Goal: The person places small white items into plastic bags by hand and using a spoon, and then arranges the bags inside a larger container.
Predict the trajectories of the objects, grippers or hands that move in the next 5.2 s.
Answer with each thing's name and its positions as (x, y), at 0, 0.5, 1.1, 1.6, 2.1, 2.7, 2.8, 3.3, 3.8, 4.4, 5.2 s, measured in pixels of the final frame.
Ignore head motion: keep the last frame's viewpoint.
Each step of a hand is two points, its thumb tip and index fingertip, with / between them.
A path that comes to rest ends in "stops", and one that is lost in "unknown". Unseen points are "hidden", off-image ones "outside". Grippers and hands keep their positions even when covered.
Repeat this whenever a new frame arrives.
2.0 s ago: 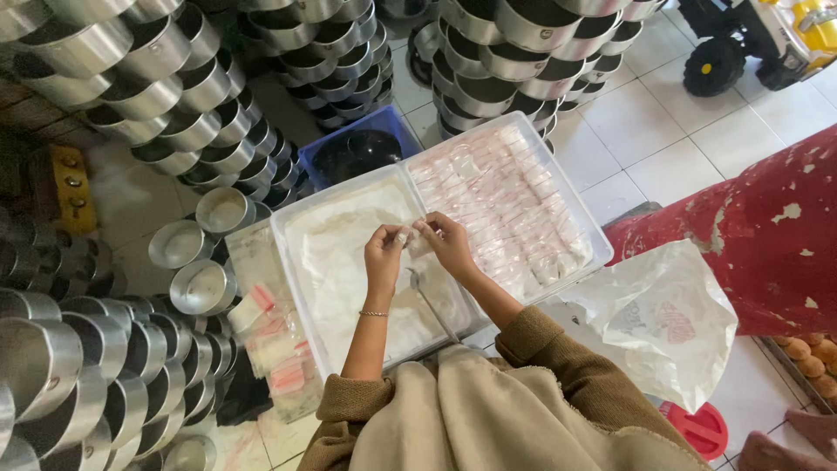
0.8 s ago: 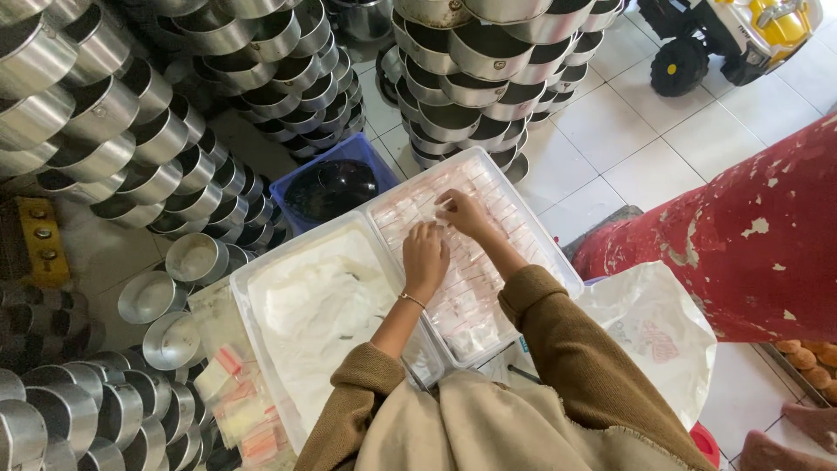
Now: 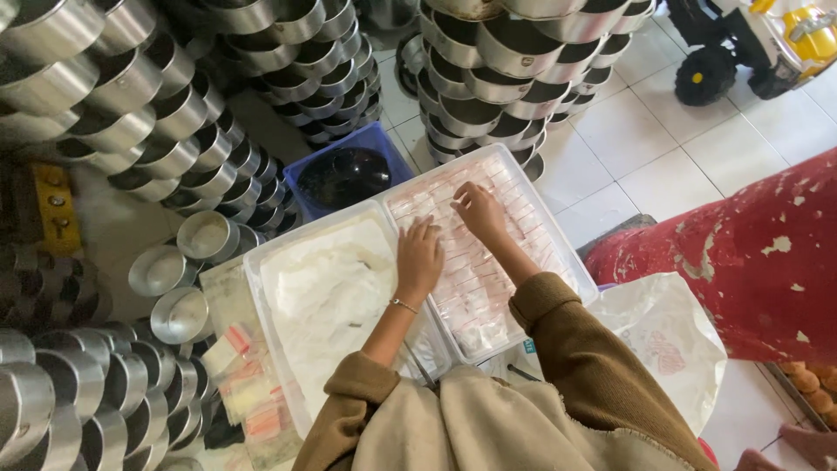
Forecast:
metal spoon: (392, 346) (392, 346) (392, 346) (392, 346) (392, 346) (392, 346) (392, 346) (392, 346) (392, 346) (378, 344) (380, 299)
small clear zip bag: hidden hidden hidden (253, 374) (249, 371) (291, 331) (309, 326) (350, 318) (350, 316) (331, 323) (296, 330)
left hand: (440, 243)/(439, 230) (290, 309)/(285, 297) (252, 377)/(245, 371) (272, 372)/(253, 370) (260, 369)/(245, 369) (297, 325)/(293, 331) (313, 316)/(308, 329) (351, 312)/(353, 316) (351, 318)/(336, 318) (323, 316)/(320, 315) (289, 332)/(287, 326)
right hand: (451, 206)/(458, 199) (315, 264)/(327, 266) (258, 351)/(249, 353) (259, 346)/(259, 342) (246, 354)/(246, 351) (290, 334)/(288, 319) (309, 342)/(307, 324) (357, 315)/(360, 309) (362, 309)/(367, 304) (394, 360)/(374, 360) (384, 301)/(380, 312)

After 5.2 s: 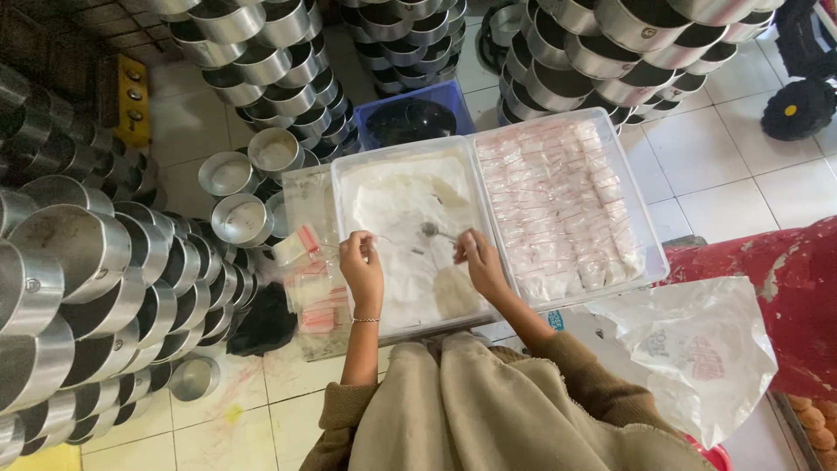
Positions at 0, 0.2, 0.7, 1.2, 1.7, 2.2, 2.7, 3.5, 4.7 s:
metal spoon: (454, 237) (451, 210) (422, 194) (437, 200) (432, 203) (396, 191) (382, 200) (412, 199) (428, 196)
small clear zip bag: (379, 242) (371, 241) (356, 246) (383, 227) (396, 216) (394, 208) (384, 211) (368, 224) (396, 220)
left hand: (372, 242)/(372, 236) (362, 241)/(361, 239) (351, 242)/(346, 243) (376, 225)/(372, 226) (388, 214)/(388, 211) (388, 203)/(388, 200) (390, 206)/(385, 207) (361, 222)/(361, 219) (387, 209)/(390, 210)
right hand: (465, 236)/(456, 247) (461, 203)/(451, 216) (441, 181)/(426, 194) (467, 180)/(450, 200) (453, 173)/(443, 200) (394, 177)/(389, 182) (396, 202)/(398, 203) (427, 179)/(421, 199) (438, 166)/(438, 195)

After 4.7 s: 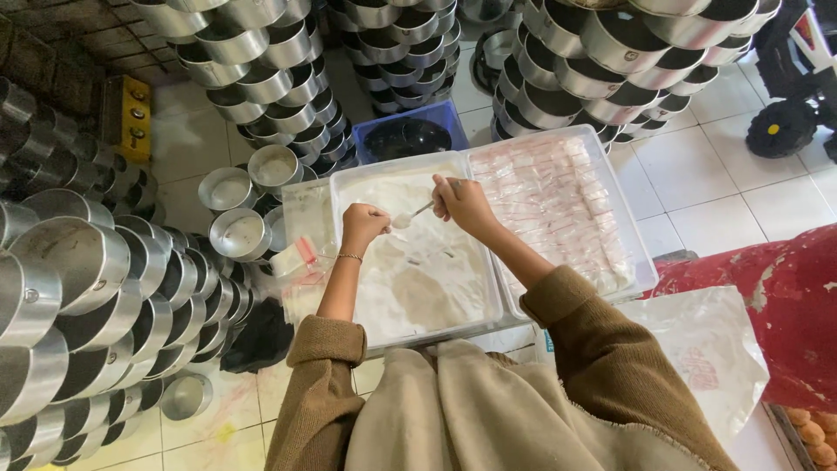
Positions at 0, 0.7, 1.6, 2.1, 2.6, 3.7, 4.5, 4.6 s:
metal spoon: (428, 205) (401, 214) (472, 289) (461, 297) stops
small clear zip bag: (396, 229) (397, 226) (399, 234) (421, 239) (441, 231) (543, 187) (529, 191) (530, 188)
left hand: (387, 219)/(390, 220) (392, 217)/(394, 222) (388, 224)/(395, 224) (412, 234)/(414, 227) (436, 224)/(437, 225) (506, 199)/(507, 185) (524, 219)/(524, 195) (525, 215)/(523, 192)
right hand: (437, 176)/(437, 204) (396, 216)/(397, 211) (453, 270)/(461, 264) (428, 225)/(429, 221) (448, 222)/(450, 221) (544, 178)/(548, 177) (530, 196)/(537, 182) (531, 193)/(539, 180)

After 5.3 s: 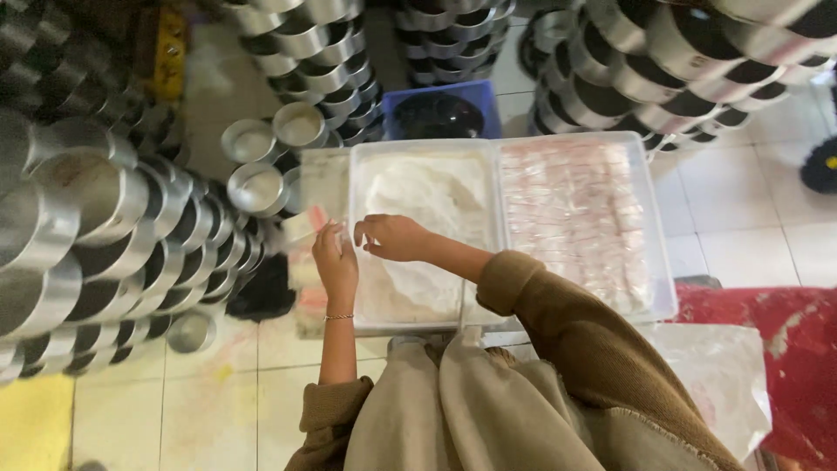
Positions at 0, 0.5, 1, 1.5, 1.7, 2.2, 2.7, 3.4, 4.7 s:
small clear zip bag: hidden hidden (327, 275) (325, 269) (321, 257) (375, 252) (431, 251) (449, 253) (416, 248)
left hand: (345, 240)/(338, 223) (328, 279)/(320, 272) (331, 281)/(318, 269) (325, 272)/(323, 270) (324, 271)/(324, 266) (377, 246)/(375, 255) (427, 247)/(426, 238) (445, 250)/(438, 253) (414, 243)/(409, 246)
right hand: (365, 248)/(361, 241) (334, 255)/(326, 255) (330, 250)/(328, 248) (330, 246)/(320, 244) (323, 246)/(317, 238) (376, 263)/(385, 249) (436, 250)/(438, 244) (450, 249)/(455, 250) (461, 319)/(450, 322)

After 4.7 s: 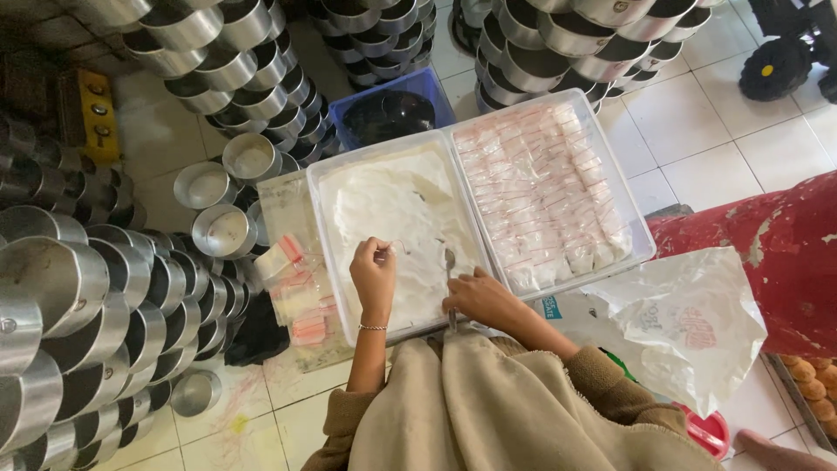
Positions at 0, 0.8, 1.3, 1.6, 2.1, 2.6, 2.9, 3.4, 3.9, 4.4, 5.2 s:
metal spoon: (451, 287) (444, 213) (409, 211) (423, 206) (420, 213) (399, 208) (381, 216) (372, 208) (398, 211) (410, 207) (430, 204)
small clear zip bag: (395, 250) (354, 267) (354, 267) (359, 261) (376, 238) (375, 238) (374, 240) (371, 236) (353, 256) (357, 253) (376, 243)
left hand: (392, 246)/(387, 250) (350, 264)/(343, 272) (350, 266)/(342, 272) (353, 259)/(347, 265) (366, 235)/(361, 237) (367, 232)/(365, 234) (366, 229)/(364, 233) (362, 233)/(359, 235) (344, 253)/(342, 255) (346, 249)/(345, 250) (365, 237)/(364, 238)
right hand: (457, 307)/(447, 313) (468, 204)/(460, 205) (428, 195)/(419, 203) (453, 188)/(440, 196) (455, 186)/(442, 196) (418, 177)/(414, 189) (387, 203)/(383, 198) (380, 205)/(373, 202) (415, 194)/(408, 201) (436, 183)/(426, 194) (455, 179)/(445, 192)

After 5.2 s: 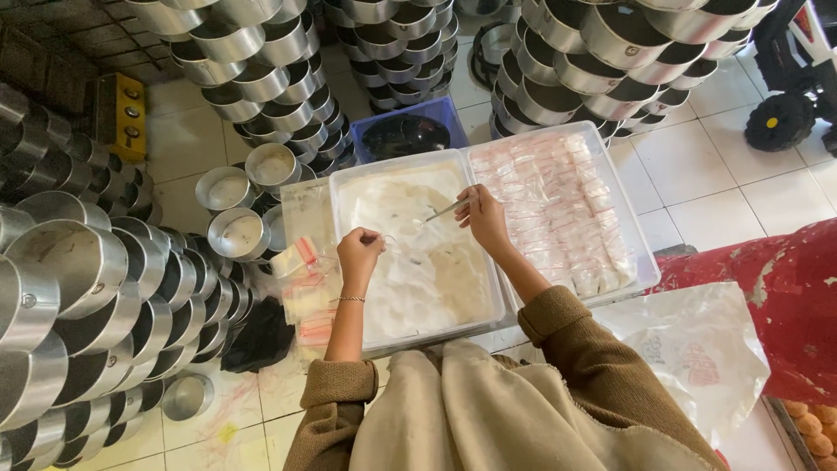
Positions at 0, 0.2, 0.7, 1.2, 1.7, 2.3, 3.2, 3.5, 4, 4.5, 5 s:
metal spoon: (446, 209) (444, 209) (439, 207) (413, 201) (395, 226) (464, 279) (449, 288) stops
small clear zip bag: (390, 243) (390, 243) (391, 242) (393, 239) (389, 240) (391, 244) (418, 247) (418, 247) (428, 248) (484, 236) (556, 206)
left hand: (380, 236)/(379, 237) (381, 237)/(380, 238) (383, 236)/(381, 237) (383, 232)/(382, 233) (377, 234)/(376, 235) (384, 238)/(381, 237) (401, 240)/(403, 240) (411, 246)/(409, 241) (422, 245)/(420, 246) (476, 227)/(476, 228) (505, 199)/(509, 198)
right hand: (473, 187)/(462, 199) (477, 183)/(466, 196) (479, 180)/(466, 191) (427, 177)/(427, 185) (399, 231)/(390, 226) (482, 274)/(479, 281) (425, 240)/(432, 229) (426, 236)/(427, 235) (436, 238)/(438, 235) (485, 239)/(483, 239) (550, 205)/(553, 194)

